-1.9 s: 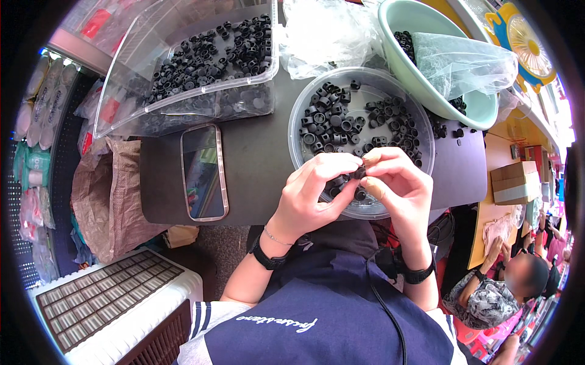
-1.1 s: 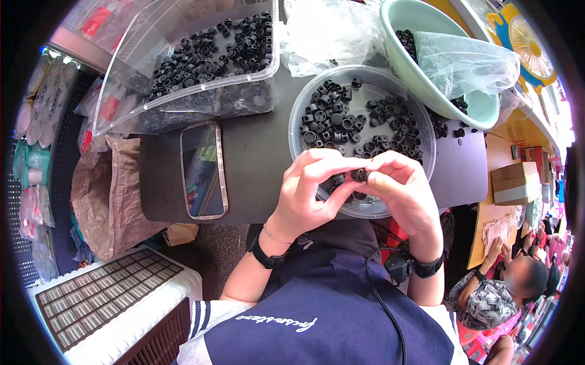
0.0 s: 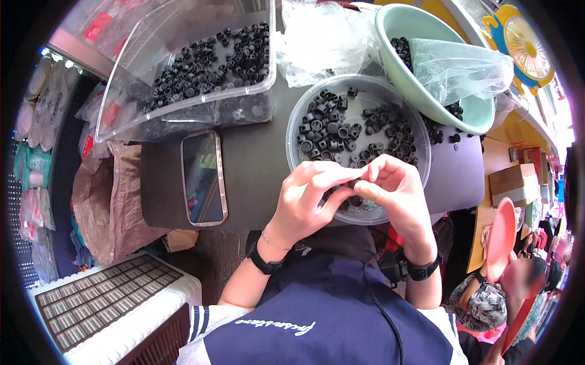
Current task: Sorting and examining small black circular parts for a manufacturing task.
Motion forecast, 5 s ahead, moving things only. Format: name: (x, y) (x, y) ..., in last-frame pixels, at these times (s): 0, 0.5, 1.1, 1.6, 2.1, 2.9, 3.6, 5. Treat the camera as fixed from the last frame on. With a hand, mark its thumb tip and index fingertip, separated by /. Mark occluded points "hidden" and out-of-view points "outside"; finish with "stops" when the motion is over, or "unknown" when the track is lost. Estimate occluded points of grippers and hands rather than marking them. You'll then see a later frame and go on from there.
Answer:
clear plastic bag of small metal parts: (456, 71) (456, 71) (456, 71) (449, 70) (478, 60) (309, 12) (335, 42) (335, 42)
left hand: (350, 188)/(348, 172) (347, 190)/(347, 181) (341, 176)/(342, 165) (340, 176)/(345, 167) (340, 173)/(347, 166) (332, 163)/(341, 160) (328, 164)/(334, 157) (348, 175)/(348, 162)
right hand: (357, 186)/(369, 181) (355, 186)/(373, 186) (424, 71)/(420, 49) (474, 77)/(483, 75) (501, 21)/(495, 27) outside (387, 177)/(387, 168) (382, 172)/(381, 167)

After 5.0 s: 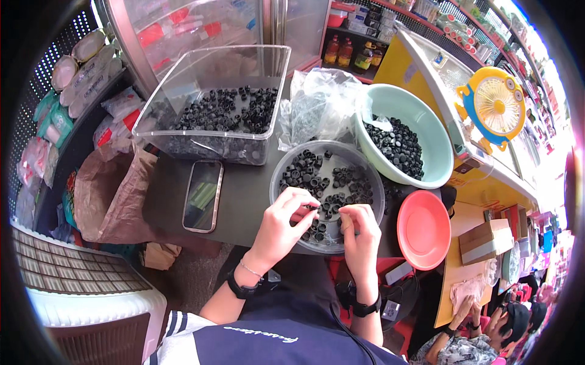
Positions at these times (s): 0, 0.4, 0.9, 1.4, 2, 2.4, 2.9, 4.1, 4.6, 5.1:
small black round plastic part: (311, 208) (323, 210) (326, 222) (326, 224) (324, 225) (321, 224) (320, 227) (332, 240) (335, 247) (429, 161)
left hand: (315, 212)/(316, 202) (323, 218)/(319, 201) (326, 231)/(323, 207) (324, 232)/(322, 211) (323, 232)/(323, 214) (322, 229)/(318, 210) (321, 232)/(324, 217) (331, 246)/(327, 230) (333, 249)/(330, 236) (290, 206)/(289, 199)
right hand: (343, 215)/(343, 211) (343, 221)/(341, 209) (333, 226)/(339, 219) (329, 232)/(335, 222) (331, 230)/(336, 219) (334, 231)/(338, 219) (326, 235)/(330, 225) (342, 241)/(341, 235) (337, 250)/(346, 242) (421, 169)/(427, 158)

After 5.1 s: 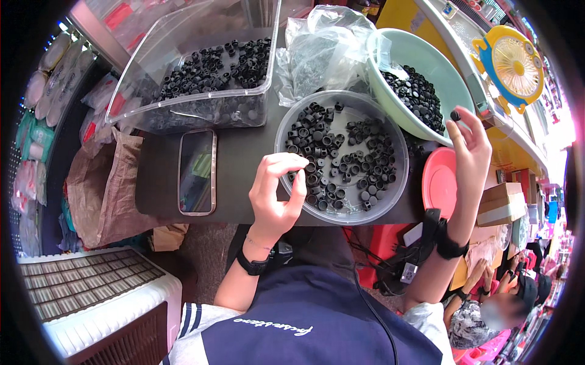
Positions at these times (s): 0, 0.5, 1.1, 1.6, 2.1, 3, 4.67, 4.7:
small black round plastic part: hidden hidden (314, 168) (322, 178) (322, 190) (321, 189) (328, 187) (329, 187)
left hand: (298, 173)/(297, 166) (294, 168)/(293, 163) (295, 167)/(297, 161) (317, 183)/(320, 166) (323, 191)/(329, 178) (325, 189)/(326, 183) (324, 193)/(320, 188) (325, 193)/(320, 188)
right hand: (446, 124)/(452, 112) (352, 176)/(350, 162) (330, 173)/(320, 162) (330, 182)/(329, 172) (356, 204)/(358, 198) (364, 187)/(368, 181) (336, 189)/(337, 180) (338, 188)/(339, 179)

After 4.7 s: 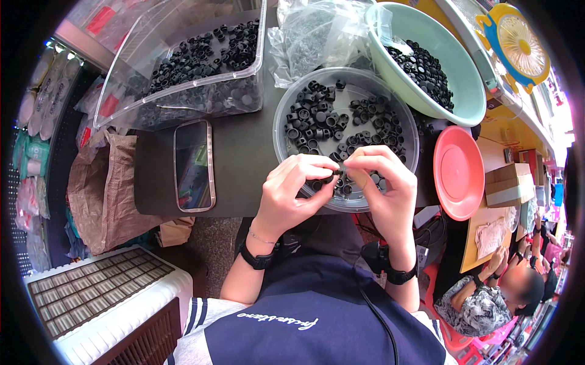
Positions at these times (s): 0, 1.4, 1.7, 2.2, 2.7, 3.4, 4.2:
right hand: (346, 173)/(346, 164) (349, 177)/(352, 168) (349, 177)/(350, 169) (346, 184)/(347, 173) (344, 180)/(348, 171) (348, 181)/(355, 165) (341, 184)/(343, 168)

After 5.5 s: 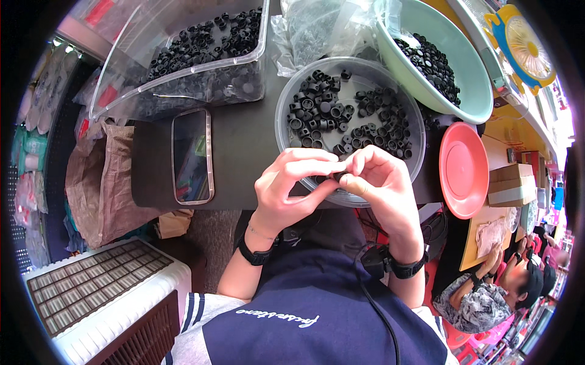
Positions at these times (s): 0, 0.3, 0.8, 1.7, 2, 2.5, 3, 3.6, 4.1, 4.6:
small black round plastic part: (339, 176) (339, 180) (467, 94) hidden hidden hidden hidden hidden hidden hidden
small black round plastic part: hidden hidden hidden (388, 156) (353, 164) (337, 165) (337, 167) (337, 165) (341, 166) (348, 167)
left hand: (337, 180)/(328, 163) (337, 183)/(328, 168) (325, 163)/(315, 146) (322, 157)/(320, 144) (343, 174)/(338, 151) (340, 170)/(337, 157) (343, 173)/(337, 162) (342, 170)/(337, 156) (341, 173)/(340, 158) (342, 176)/(343, 162)
right hand: (342, 179)/(350, 173) (343, 181)/(355, 176) (459, 108)/(463, 86) (390, 163)/(390, 149) (361, 175)/(362, 158) (372, 165)/(376, 157) (380, 147)/(383, 142) (352, 171)/(349, 156) (357, 176)/(352, 160) (357, 176)/(355, 164)

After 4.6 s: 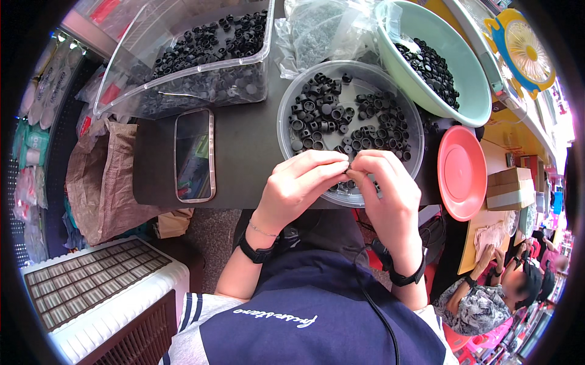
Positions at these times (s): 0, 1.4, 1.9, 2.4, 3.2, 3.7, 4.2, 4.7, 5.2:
small black round plastic part: (348, 168) (343, 167) (341, 167) (341, 169) (338, 172) (336, 173) (474, 94) hidden hidden
left hand: (343, 177)/(344, 163) (344, 174)/(340, 161) (342, 175)/(332, 157) (340, 175)/(332, 160) (343, 177)/(331, 161) (342, 177)/(332, 164) (331, 166)/(328, 156) stops
right hand: (357, 176)/(355, 165) (357, 174)/(362, 155) (348, 177)/(350, 165) (348, 176)/(350, 165) (340, 169)/(350, 166) (338, 174)/(356, 176) (476, 105)/(480, 95) (380, 141)/(377, 123) (368, 148)/(357, 130)

